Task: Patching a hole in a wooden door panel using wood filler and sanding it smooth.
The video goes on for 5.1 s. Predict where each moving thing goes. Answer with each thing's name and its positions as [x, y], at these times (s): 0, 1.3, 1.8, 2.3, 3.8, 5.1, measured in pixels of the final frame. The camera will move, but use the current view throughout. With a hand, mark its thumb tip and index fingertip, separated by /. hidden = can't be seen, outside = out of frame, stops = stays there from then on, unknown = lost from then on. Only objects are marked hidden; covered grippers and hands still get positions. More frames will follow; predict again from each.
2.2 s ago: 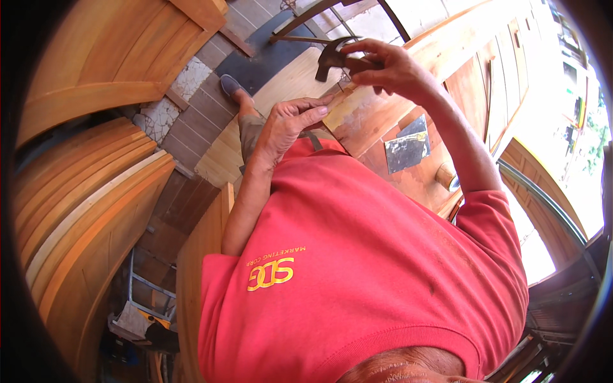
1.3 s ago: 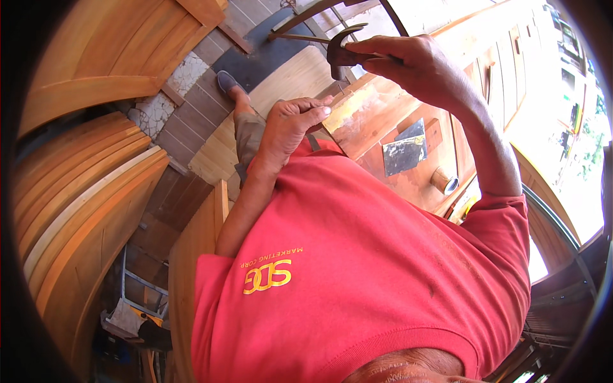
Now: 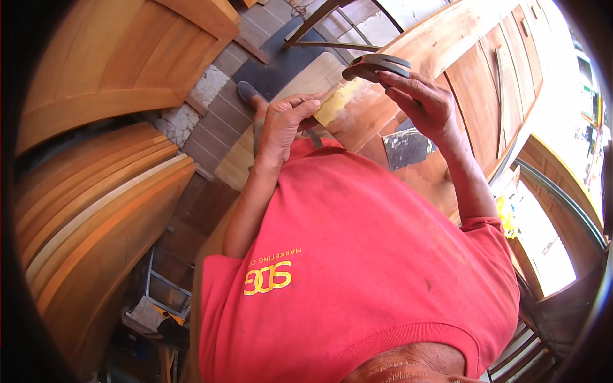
claw hammer with wooden handle: [381, 70] [376, 56] [298, 24] [292, 22] [316, 52] [328, 52]
right hand: [389, 94]/[384, 74] [387, 71]/[379, 51] [316, 21]/[307, 19] [311, 19]/[301, 18] [327, 48]/[322, 53] [340, 47]/[324, 47]

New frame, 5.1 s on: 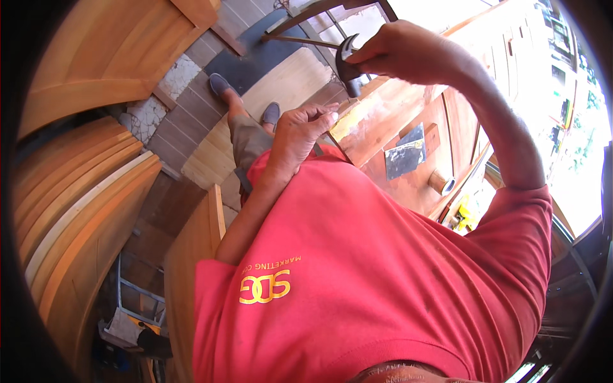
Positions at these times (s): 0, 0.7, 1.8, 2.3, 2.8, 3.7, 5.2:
claw hammer with wooden handle: [351, 64] [433, 133] [428, 170] [400, 204] [386, 215] [381, 212] hidden
left hand: [332, 113]/[337, 110] [330, 129]/[321, 118] [308, 115]/[315, 115] [312, 114]/[317, 121] [320, 117]/[329, 125] unknown
right hand: [365, 62]/[346, 58] [439, 144]/[438, 128] [433, 178]/[434, 163] [403, 212]/[408, 199] [389, 224]/[395, 213] [384, 222]/[390, 212] [297, 141]/[306, 147]

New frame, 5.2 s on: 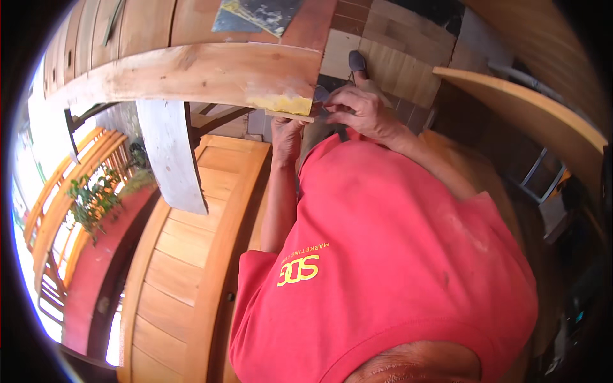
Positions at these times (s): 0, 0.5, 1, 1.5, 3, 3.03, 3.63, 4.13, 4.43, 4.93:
left hand: [309, 120]/[309, 108] [292, 119]/[291, 105] [296, 112]/[300, 103] [299, 112]/[305, 104] [311, 107]/[315, 102] [311, 107]/[315, 102] [314, 103]/[319, 101] [315, 103]/[321, 100] [314, 105]/[318, 102] [308, 110]/[315, 106]
right hand: [336, 114]/[337, 101] [305, 122]/[309, 109] [307, 115]/[308, 104] [311, 112]/[311, 104] [323, 111]/[322, 101] [323, 112]/[323, 101] [312, 121]/[302, 114] [310, 118]/[299, 111] [312, 119]/[300, 112] [383, 95]/[387, 78]

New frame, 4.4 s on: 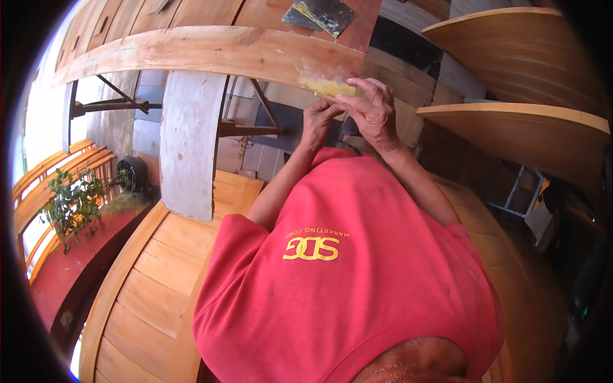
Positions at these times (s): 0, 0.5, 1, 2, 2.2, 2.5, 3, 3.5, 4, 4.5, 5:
dark rectangular metal scraper blade: [325, 14] [325, 14] [325, 14] [325, 14] [325, 14] [325, 14] [325, 14] [325, 14] [325, 14] [326, 5] outside
left hand: [341, 106]/[344, 105] [336, 110]/[340, 109] [341, 112]/[342, 111] [340, 121]/[337, 116] [342, 121]/[340, 118] [342, 126]/[340, 123] [341, 133]/[341, 132] [330, 145]/[328, 141] [296, 67]/[282, 71] [318, 20]/[280, 11] [306, 3]/[294, 6]
right hand: [348, 108]/[342, 97] [397, 99]/[399, 86] [395, 96]/[393, 85] outside [312, 4]/outside outside outside outside outside [331, 3]/outside outside

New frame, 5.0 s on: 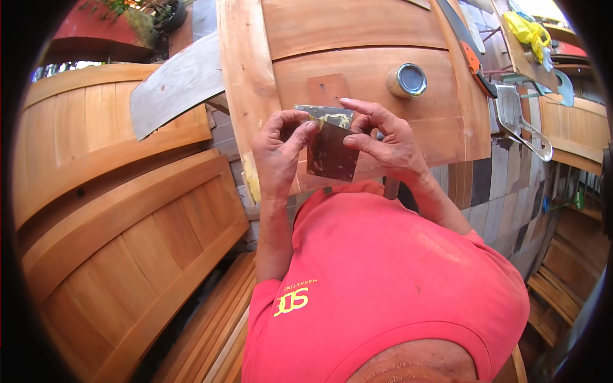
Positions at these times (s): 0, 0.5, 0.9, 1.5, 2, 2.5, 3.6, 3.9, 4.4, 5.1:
dark rectangular metal scraper blade: [332, 151] [338, 158] [358, 153] [349, 136] [367, 23] [356, 39] [359, 27] [349, 33] [352, 38] [358, 35]
left hand: [313, 125]/[305, 115] [305, 130]/[305, 127] [327, 152]/[334, 140] [325, 151]/[329, 141] [236, 215]/[232, 210] [286, 233]/[279, 232] [283, 226]/[278, 225] [284, 226]/[278, 225] [272, 230]/[266, 228] [273, 230]/[268, 228]
right hand: [349, 141]/[344, 103] [353, 135]/[342, 119] [372, 126]/[358, 119] [374, 136]/[369, 126] [382, 24]/[379, 18] [362, 36]/[366, 32] [354, 25]/[349, 23] [349, 31]/[343, 24] [350, 34]/[353, 29] [357, 33]/[361, 28]

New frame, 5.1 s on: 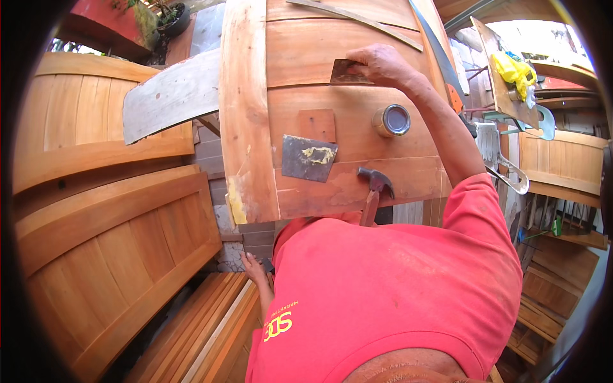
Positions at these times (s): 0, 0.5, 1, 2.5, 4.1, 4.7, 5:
dark rectangular metal scraper blade: [351, 72] [358, 73] [351, 71] [350, 72] [349, 74] [336, 86] [339, 84]
left hand: [247, 253]/[243, 251] [201, 248]/[197, 245] [306, 96]/[307, 92] [317, 86]/[315, 84] stops
right hand: [350, 70]/[354, 65] [355, 70]/[352, 63] [347, 66]/[340, 58] [344, 69]/[340, 63] [344, 70]/[340, 63] [345, 90]/[351, 87] [352, 90]/[354, 90]

